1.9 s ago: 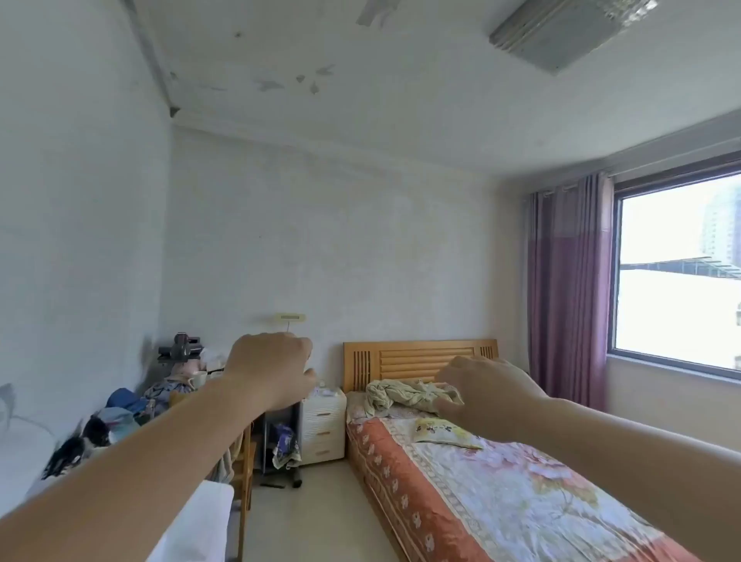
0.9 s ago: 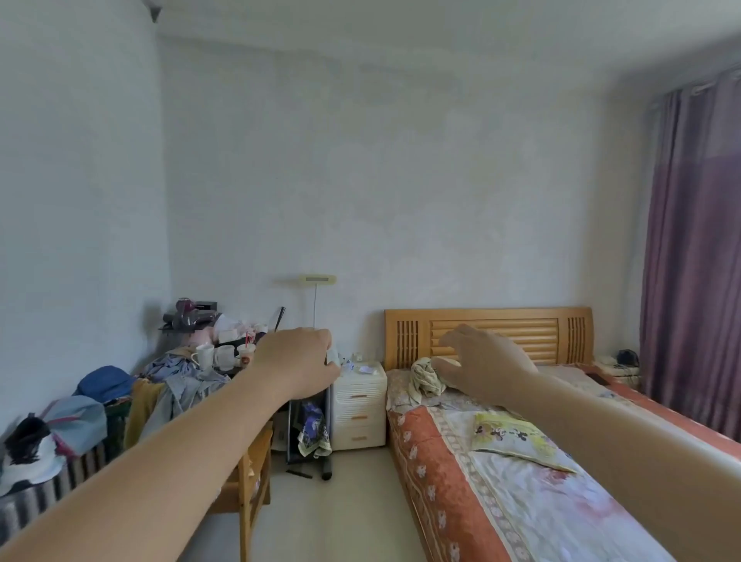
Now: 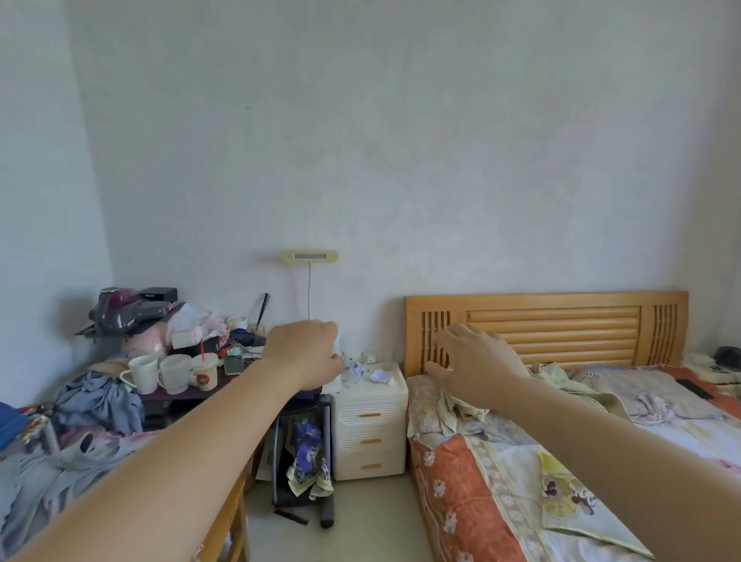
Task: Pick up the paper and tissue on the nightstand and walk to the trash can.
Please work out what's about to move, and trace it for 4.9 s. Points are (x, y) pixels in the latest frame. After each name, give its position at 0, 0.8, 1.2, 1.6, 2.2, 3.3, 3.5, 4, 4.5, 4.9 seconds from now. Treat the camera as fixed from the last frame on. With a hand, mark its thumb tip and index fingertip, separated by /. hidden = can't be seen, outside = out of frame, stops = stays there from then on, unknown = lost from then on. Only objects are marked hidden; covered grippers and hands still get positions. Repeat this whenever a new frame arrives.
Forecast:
printed paper slip: (380, 375) (380, 375) (380, 375) (380, 375) (380, 375) (381, 372) (377, 366) (372, 366) (369, 339) (354, 311)
crumpled white tissue: hidden (391, 382) (391, 382) (391, 382) (391, 382) (392, 380) (392, 377) (391, 384) (389, 344) (375, 312)
left hand: (337, 349)/(335, 332) (352, 300)/(347, 296) (354, 303)/(349, 301) (363, 316)/(360, 317) (374, 350)/(370, 352) (374, 368)/(374, 370) (369, 363)/(369, 364) (364, 363)/(364, 365) (362, 339)/(362, 338) (349, 315)/(349, 312)
right hand: (426, 356)/(436, 339) (391, 295)/(394, 287) (389, 300)/(392, 295) (398, 316)/(400, 314) (393, 357)/(395, 355) (389, 375)/(389, 377) (390, 374)/(391, 374) (388, 380)/(389, 382) (385, 343)/(387, 344) (377, 313)/(376, 312)

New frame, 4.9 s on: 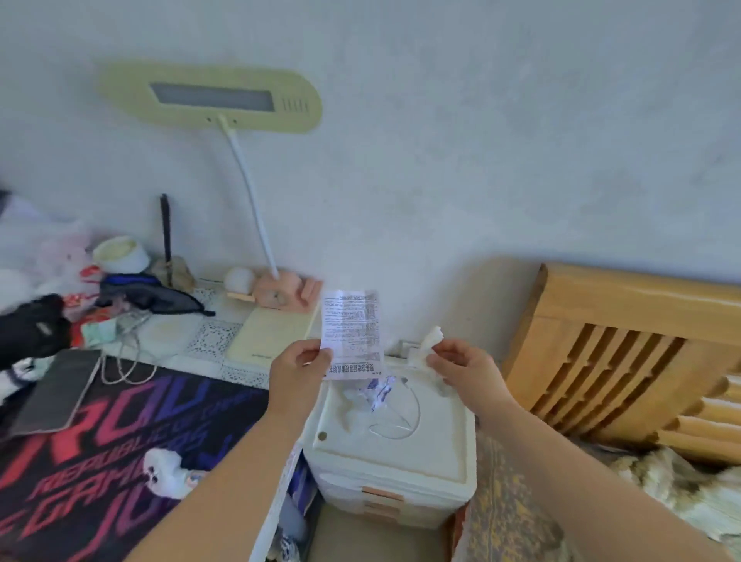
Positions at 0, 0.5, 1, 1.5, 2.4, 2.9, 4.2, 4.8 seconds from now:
printed paper slip: (351, 335) outside hidden hidden hidden hidden hidden hidden
crumpled white tissue: (426, 346) (38, 505) hidden hidden hidden hidden hidden hidden
left hand: (329, 350)/(330, 345) outside unknown
right hand: (429, 356)/(428, 349) (23, 526)/(27, 513) unknown

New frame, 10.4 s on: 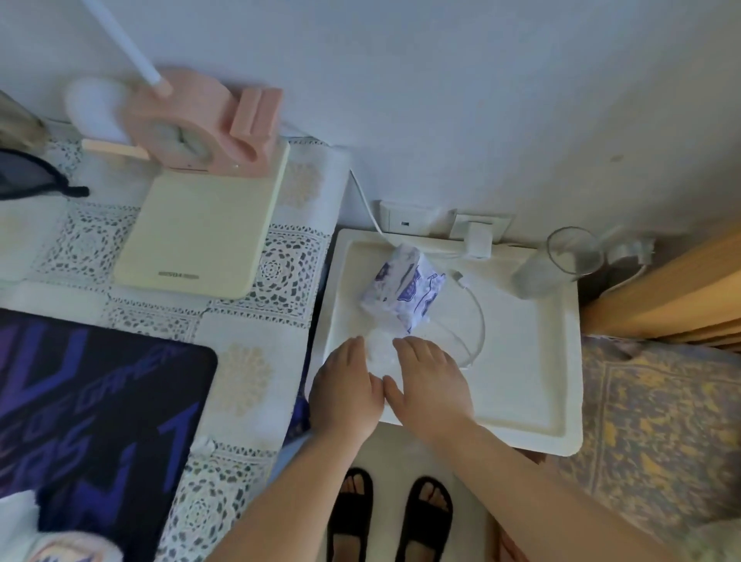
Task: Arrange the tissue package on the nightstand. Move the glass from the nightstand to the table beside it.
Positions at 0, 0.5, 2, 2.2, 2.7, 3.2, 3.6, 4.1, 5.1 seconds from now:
small translucent plastic container: (380, 351) (376, 352) (310, 217) (136, 176) (59, 197) (100, 186) (114, 183) stops
left hand: (366, 367)/(358, 330) (355, 370)/(353, 329) (269, 254)/(271, 197) (89, 211)/(96, 154) (7, 232)/(13, 194) (52, 220)/(45, 181) (62, 224)/(50, 183) (196, 234)/(207, 184) (517, 311)/(503, 271)
right hand: (387, 379)/(397, 346) (376, 377)/(402, 350) (313, 245)/(345, 203) (151, 209)/(190, 161) (56, 212)/(86, 173) (100, 201)/(123, 164) (100, 203)/(128, 162) (248, 225)/(258, 188) (541, 281)/(612, 243)

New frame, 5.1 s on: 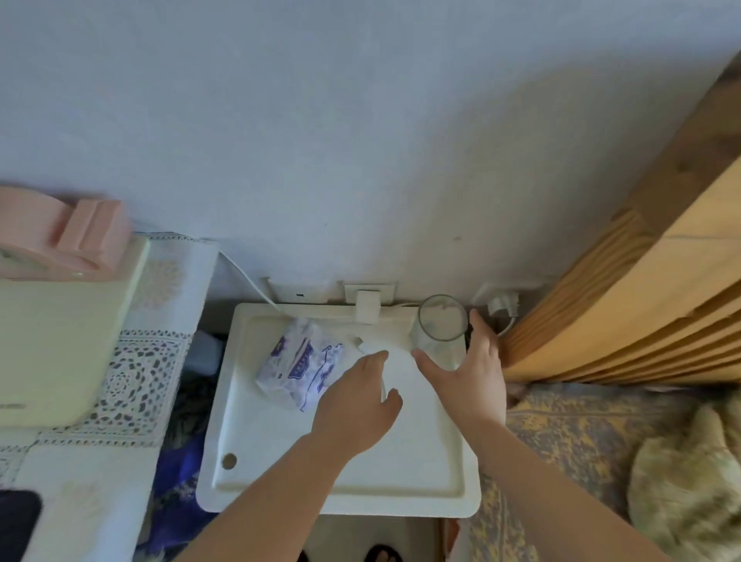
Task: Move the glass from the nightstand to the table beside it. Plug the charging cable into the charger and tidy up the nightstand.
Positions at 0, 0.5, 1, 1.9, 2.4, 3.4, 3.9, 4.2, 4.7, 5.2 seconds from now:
clear drinking glass: (440, 329) (438, 332) (327, 305) outside outside outside hidden hidden hidden hidden
white charging cable: (360, 425) (360, 425) (360, 425) (360, 425) (360, 425) (360, 425) (360, 425) (372, 422) (368, 426) (373, 445)
left hand: (397, 382)/(385, 340) (383, 355)/(374, 327) (271, 327)/(282, 326) outside outside outside/(42, 380) (316, 374)/(325, 348) (344, 339)/(352, 328) (364, 303)/(362, 308) (361, 306)/(361, 310)
right hand: (414, 350)/(473, 307) (419, 347)/(451, 307) (278, 353)/(315, 274) outside outside (276, 385)/(286, 347) (368, 389)/(385, 363) (365, 358)/(373, 345) (365, 351)/(371, 347) (374, 337)/(362, 340)

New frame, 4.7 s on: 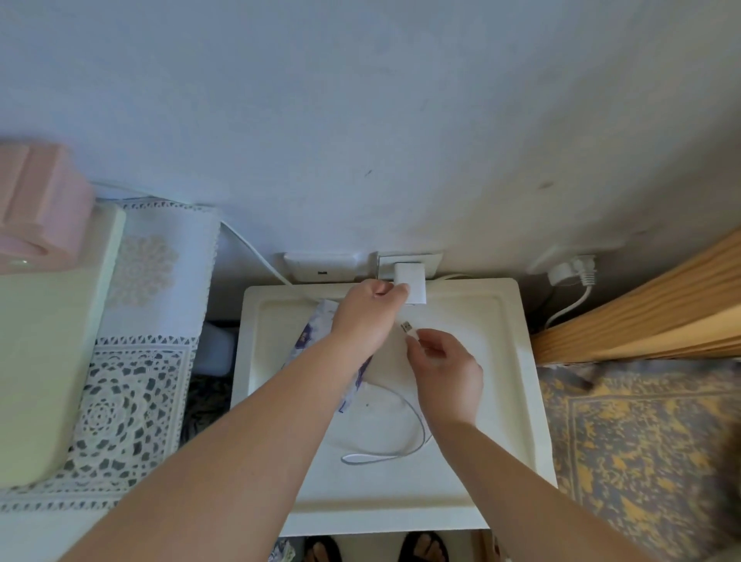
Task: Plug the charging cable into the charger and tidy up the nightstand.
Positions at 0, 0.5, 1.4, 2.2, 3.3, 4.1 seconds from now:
purple and white tissue package: (324, 345) (324, 345) (324, 345) (336, 346) (488, 342) (476, 338)
white charging cable: (421, 426) (433, 452) (443, 460) (456, 469) stops
left hand: (410, 279)/(403, 285) (404, 282)/(406, 288) (405, 284)/(411, 287) (317, 352)/(303, 343) (496, 393)/(496, 346) (391, 387)/(375, 342)
right hand: (411, 337)/(416, 331) (422, 321)/(406, 324) (424, 307)/(405, 315) (323, 378)/(361, 340) (484, 383)/(513, 314) (451, 377)/(475, 321)

